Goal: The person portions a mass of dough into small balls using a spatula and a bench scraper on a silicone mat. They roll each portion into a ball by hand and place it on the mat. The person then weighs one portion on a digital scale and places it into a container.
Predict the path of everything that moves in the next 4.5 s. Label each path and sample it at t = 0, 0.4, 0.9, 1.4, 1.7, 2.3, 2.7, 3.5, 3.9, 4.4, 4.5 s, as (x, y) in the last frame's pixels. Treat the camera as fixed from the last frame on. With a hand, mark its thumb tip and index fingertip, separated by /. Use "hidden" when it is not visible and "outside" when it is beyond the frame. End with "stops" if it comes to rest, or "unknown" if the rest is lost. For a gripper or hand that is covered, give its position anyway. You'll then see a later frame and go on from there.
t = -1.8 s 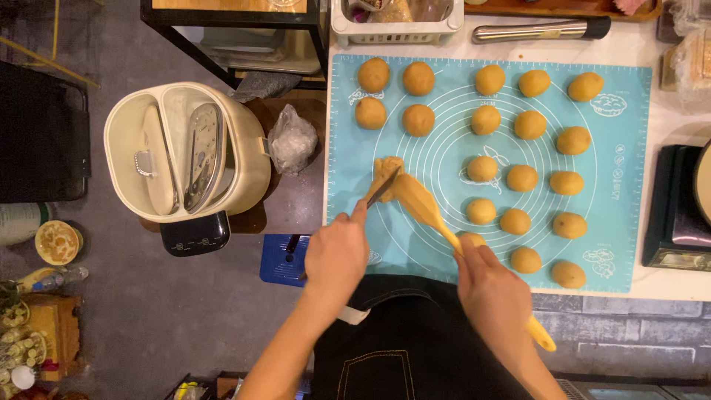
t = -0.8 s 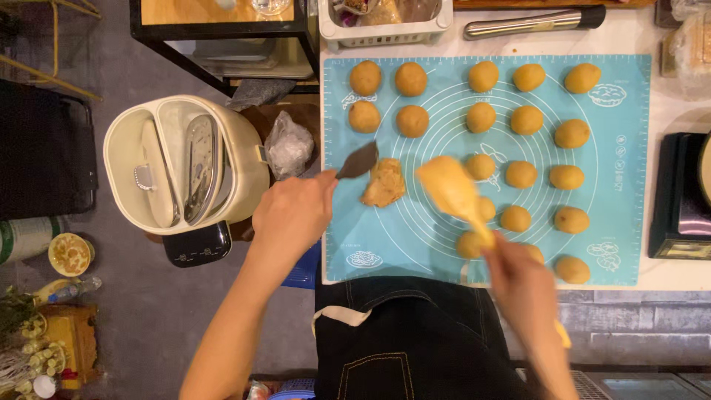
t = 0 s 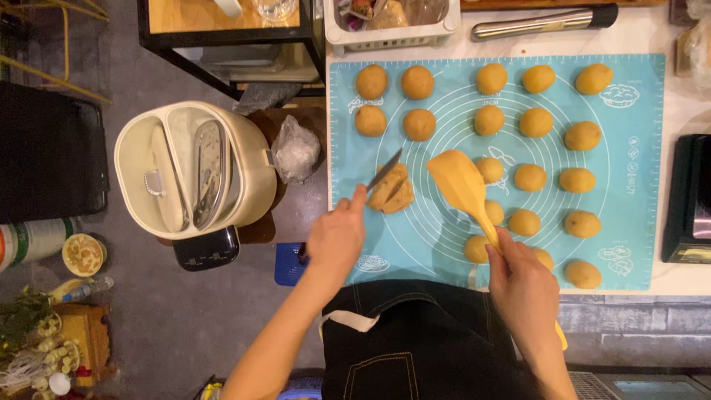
small dark gray spatula: (359, 199) (336, 217) (363, 199) (357, 213) (374, 235) (377, 235) (376, 235) (376, 234) (377, 247) (368, 225) (369, 227)
portion of tan dough: (390, 189) (385, 192) (395, 202) (392, 212) (391, 216) (392, 212) (391, 212) (394, 211) (391, 212) (383, 200) (383, 202)
left hand: (350, 219)/(355, 187) (331, 233)/(336, 209) (356, 210)/(370, 192) (356, 224)/(356, 208) (368, 249)/(372, 226) (379, 246)/(374, 238) (380, 241)/(372, 238) (383, 236)/(373, 238) (384, 247)/(373, 251) (376, 229)/(364, 228) (378, 225)/(363, 221)

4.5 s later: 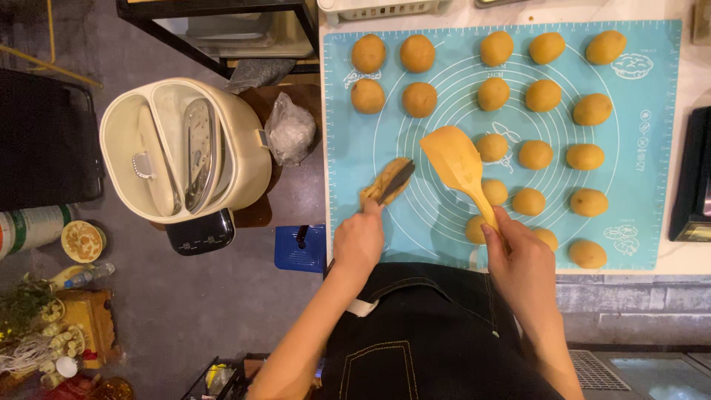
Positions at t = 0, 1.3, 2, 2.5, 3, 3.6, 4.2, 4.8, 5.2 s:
yellow silicone spatula: (484, 208) (483, 209) (497, 208) (501, 204) (464, 215) (474, 227) (490, 229) (479, 229) (464, 224)
small dark gray spatula: (371, 209) (344, 192) (354, 161) (347, 175) (375, 199) (373, 203) (382, 209) (361, 207) (364, 205)
portion of tan dough: (386, 182) (389, 179) (392, 162) (374, 154) (391, 179) (386, 176) (406, 185) (393, 177) (396, 174)
left hand: (380, 206)/(365, 202) (352, 203)/(333, 199) (369, 163)/(357, 164) (356, 174)/(345, 181) (375, 190)/(376, 213) (377, 199)/(378, 213) (383, 198)/(376, 221) (367, 211)/(355, 223) (367, 195)/(363, 216)
right hand: (484, 228)/(494, 205) (485, 231)/(493, 208) (498, 227)/(507, 208) (500, 225)/(511, 206) (467, 234)/(472, 212) (477, 247)/(483, 226) (492, 249)/(497, 226) (483, 246)/(487, 225) (468, 240)/(472, 221)

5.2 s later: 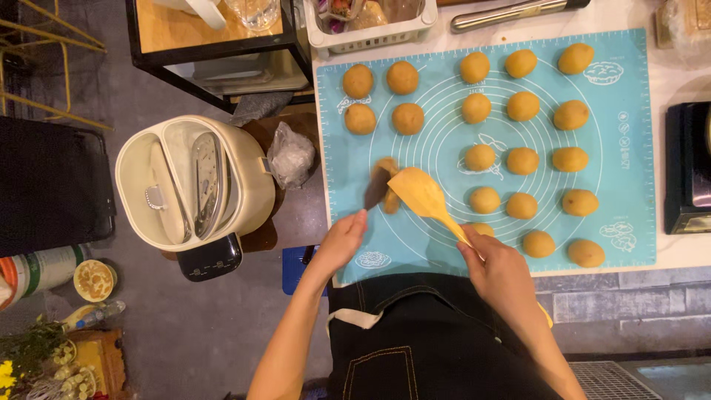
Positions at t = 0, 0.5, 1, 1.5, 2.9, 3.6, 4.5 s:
yellow silicone spatula: (457, 230) (454, 221) (447, 235) (467, 240) (554, 216) (623, 122) (637, 124)
small dark gray spatula: (360, 219) (368, 224) (392, 227) (380, 228) (374, 208) (361, 209) (382, 204)
portion of tan dough: (388, 187) (398, 180) (407, 185) (411, 188) (411, 200) (411, 200) (416, 209)
left hand: (362, 209)/(361, 230) (369, 217)/(371, 243) (398, 227)/(391, 242) (382, 224)/(380, 247) (378, 218)/(361, 220) (373, 206)/(358, 216) (400, 202)/(383, 202)
right hand: (462, 245)/(464, 226) (467, 242)/(451, 232) (458, 251)/(441, 238) (481, 250)/(454, 243) (552, 252)/(555, 230) (616, 134)/(630, 127) (563, 180)/(580, 158)

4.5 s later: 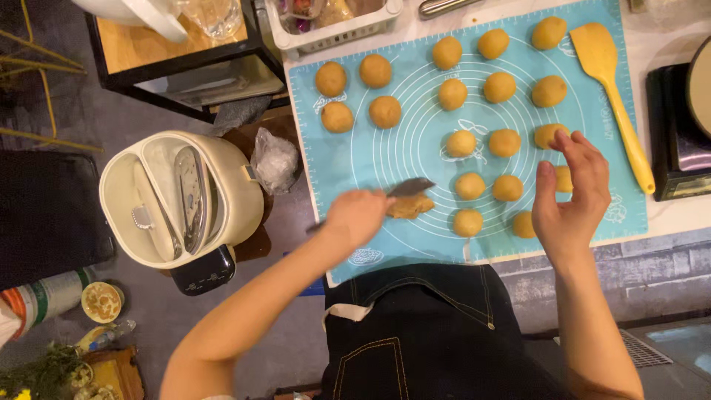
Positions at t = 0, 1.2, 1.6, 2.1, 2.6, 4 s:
small dark gray spatula: (372, 203) (352, 159) (386, 170) (330, 191) (364, 178) (351, 232)
portion of tan dough: (408, 206) (402, 205) (405, 209) (400, 202) (402, 203) (405, 220)
left hand: (390, 200)/(374, 202) (378, 165)/(372, 163) (391, 188)/(389, 187) (337, 196)/(355, 177) (393, 171)/(397, 163) (358, 242)/(377, 215)
right hand: (546, 164)/(560, 140) (532, 207)/(539, 185) (534, 215)/(543, 193) (526, 207)/(534, 185) (523, 209)/(531, 187) (515, 208)/(521, 186)

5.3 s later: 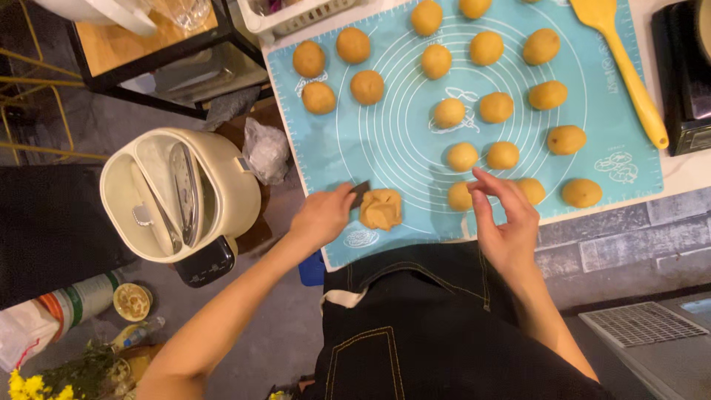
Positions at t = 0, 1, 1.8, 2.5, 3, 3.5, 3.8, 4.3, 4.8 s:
small dark gray spatula: (331, 213) (310, 243) (314, 203) (344, 167) stops
portion of tan dough: (381, 209) (382, 212) (387, 182) (372, 189) (424, 201) (451, 226) (475, 239) (461, 223) (465, 213)
left hand: (351, 197)/(350, 191) (352, 241)/(369, 221) (354, 174)/(354, 155) (385, 185)/(367, 160) (432, 233)/(417, 162) (477, 230)/(484, 138) (520, 312)/(543, 223) (431, 262)/(490, 166) (520, 245)/(528, 152)
right hand: (477, 194)/(477, 171) (411, 221)/(404, 188) (395, 207)/(417, 158) (449, 202)/(459, 165) (434, 160)/(393, 150) (513, 149)/(423, 130) (553, 163)/(479, 112) (533, 141)/(421, 111) (593, 179)/(458, 111)

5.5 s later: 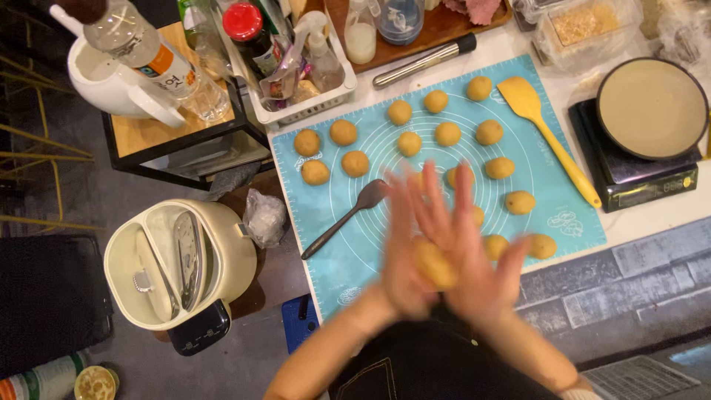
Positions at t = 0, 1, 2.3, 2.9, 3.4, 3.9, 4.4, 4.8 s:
portion of tan dough: (433, 264) (482, 307) (385, 274) (379, 267) (364, 265) (345, 255) (322, 220) (323, 195)
left hand: (438, 243)/(377, 181) (455, 341)/(450, 242) (394, 322)/(408, 223) outside/(336, 309) (334, 325)/(314, 240) (307, 273)/(297, 191) (338, 216)/(298, 192) (337, 206)/(298, 181)
right hand: (561, 219)/(456, 150) (576, 336)/(545, 222) (483, 269)/(425, 177) (439, 238)/(443, 154) (437, 275)/(410, 178) (409, 281)/(395, 188) (452, 191)/(445, 135) (483, 206)/(485, 170)

